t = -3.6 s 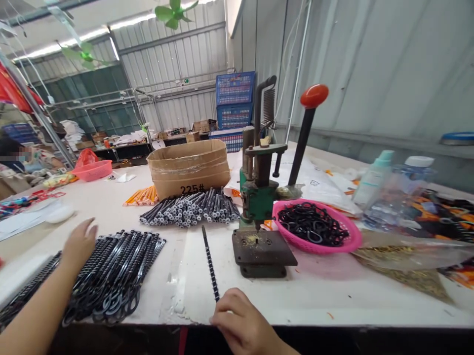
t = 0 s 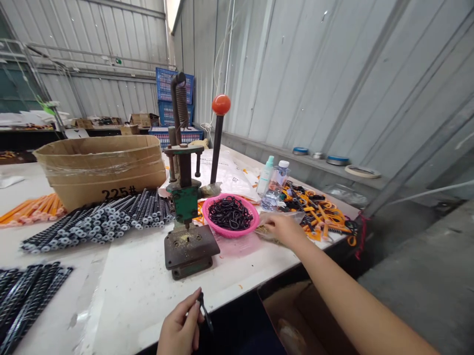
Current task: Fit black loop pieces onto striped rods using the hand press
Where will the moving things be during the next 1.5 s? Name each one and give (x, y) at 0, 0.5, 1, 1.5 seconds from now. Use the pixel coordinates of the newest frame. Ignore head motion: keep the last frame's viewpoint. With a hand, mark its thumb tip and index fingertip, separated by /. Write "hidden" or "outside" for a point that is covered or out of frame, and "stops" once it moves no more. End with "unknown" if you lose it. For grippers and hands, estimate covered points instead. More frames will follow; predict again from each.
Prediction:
black striped rod: (200, 299) (202, 298) (205, 300) (196, 285)
black loop piece: (207, 319) (206, 297) (209, 297) (208, 282)
right hand: (262, 229)/(261, 231) (208, 299)/(207, 305) (213, 297)/(212, 302) (203, 285)/(199, 282)

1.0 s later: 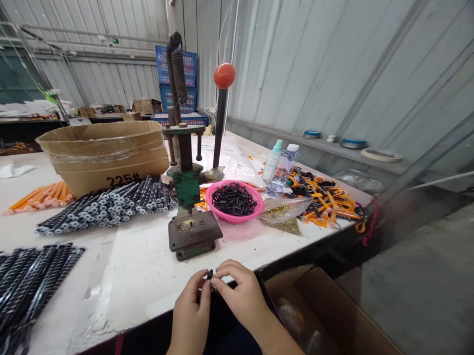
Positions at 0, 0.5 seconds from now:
black striped rod: (207, 279) (198, 266)
black loop piece: (211, 277) (210, 263)
left hand: (208, 278)/(208, 270) (202, 269)/(207, 265)
right hand: (215, 277)/(214, 281) (205, 266)/(202, 264)

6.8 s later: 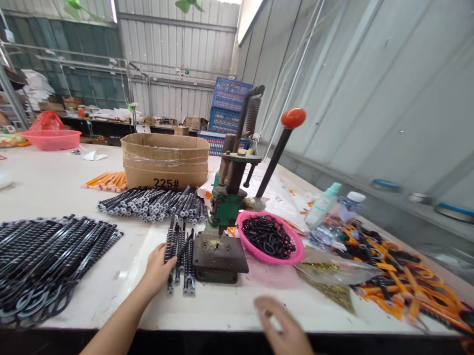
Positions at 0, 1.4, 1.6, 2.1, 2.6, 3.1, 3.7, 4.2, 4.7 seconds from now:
black striped rod: (170, 251) (219, 292) (221, 304) (205, 290) (210, 288) (214, 304) (160, 322) (170, 246) (170, 242)
black loop piece: hidden (229, 289) (228, 305) (212, 312) (214, 308) (228, 309) (234, 291) (220, 241) (221, 239)
left hand: (174, 255)/(174, 246) (227, 301)/(222, 311) (233, 311)/(228, 311) (207, 293)/(209, 283) (211, 291)/(214, 281) (224, 297)/(229, 285) (225, 292)/(231, 280) (211, 240)/(216, 242) (210, 240)/(216, 241)
right hand: (258, 313)/(251, 304) (236, 292)/(233, 290) (232, 318)/(225, 312) (315, 265)/(312, 269) (319, 263)/(320, 269) (237, 302)/(234, 305) (230, 290)/(225, 289) (222, 240)/(218, 238) (221, 240)/(219, 238)

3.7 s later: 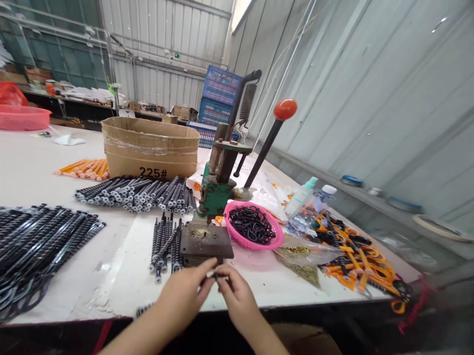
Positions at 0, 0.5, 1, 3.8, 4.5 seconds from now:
black striped rod: (147, 309) (156, 236) (156, 232) hidden hidden
black loop piece: (220, 275) (207, 230) (209, 228) hidden hidden
black striped rod: hidden hidden hidden (161, 256) (168, 275)
left hand: (211, 277)/(217, 265) (199, 229)/(204, 231) (198, 229)/(203, 231) (181, 228)/(176, 230) (190, 237)/(188, 244)
right hand: (217, 274)/(211, 273) (209, 229)/(205, 228) (209, 229)/(206, 227) (210, 321)/(201, 312) (247, 232)/(249, 233)

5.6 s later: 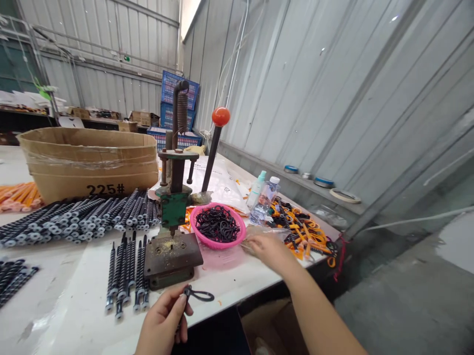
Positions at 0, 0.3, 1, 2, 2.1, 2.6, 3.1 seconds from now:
black striped rod: (184, 299) (188, 303) (191, 298) (109, 283) (109, 281) (111, 272) (112, 269)
black loop piece: (201, 295) (198, 318) (194, 310) (176, 242) (175, 243) (175, 242) (178, 247)
left hand: (189, 293)/(191, 289) (189, 300)/(191, 290) (192, 298)/(194, 285) (165, 249)/(172, 249) (165, 249)/(171, 249) (165, 248)/(171, 249) (159, 255)/(170, 247)

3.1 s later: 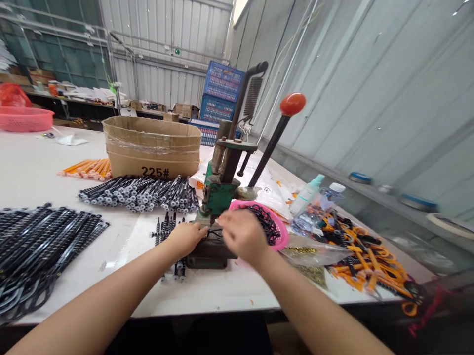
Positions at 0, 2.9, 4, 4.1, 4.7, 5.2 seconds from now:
black striped rod: hidden (156, 246) (214, 297) (216, 288) (220, 267) (220, 271)
black loop piece: hidden hidden hidden (238, 267) (226, 285) (229, 288)
left hand: (197, 234)/(207, 230) (167, 217)/(163, 215) (239, 263)/(232, 271) (234, 265)/(228, 261) (223, 268)/(222, 256) (223, 272)/(222, 262)
right hand: (226, 217)/(220, 211) (217, 330)/(210, 325) (253, 242)/(244, 239) (245, 283)/(239, 279) (295, 246)/(297, 250) (296, 246)/(295, 245)

